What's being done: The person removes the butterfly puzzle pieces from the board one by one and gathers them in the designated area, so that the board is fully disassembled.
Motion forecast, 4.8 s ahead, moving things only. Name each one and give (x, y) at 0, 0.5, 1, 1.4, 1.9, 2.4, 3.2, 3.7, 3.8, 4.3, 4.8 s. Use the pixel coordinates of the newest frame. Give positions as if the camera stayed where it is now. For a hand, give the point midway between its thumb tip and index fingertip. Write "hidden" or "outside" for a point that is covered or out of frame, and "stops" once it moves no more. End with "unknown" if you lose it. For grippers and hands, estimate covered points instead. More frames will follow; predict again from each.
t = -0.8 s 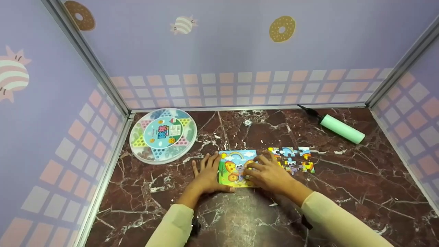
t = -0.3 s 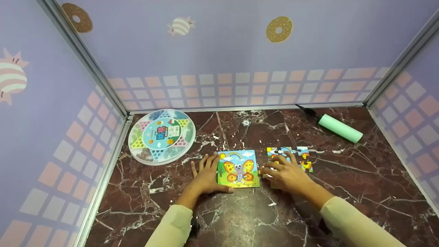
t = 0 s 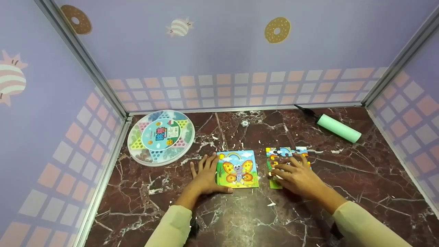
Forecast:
bottom-middle butterfly puzzle piece: (276, 177) (289, 181) (289, 182) (290, 181) (292, 181) (294, 180) (294, 180) (294, 180) (294, 180) hidden hidden
orange and green corner puzzle piece: (251, 180) (251, 180) (251, 180) (251, 180) (251, 180) (250, 179) (247, 178) (247, 176) (247, 176) (251, 176) (272, 176)
right hand: (271, 173) (285, 179) (285, 182) (280, 179) (261, 174) (244, 174) (241, 174) (240, 174) (240, 175) (248, 173) (268, 173)

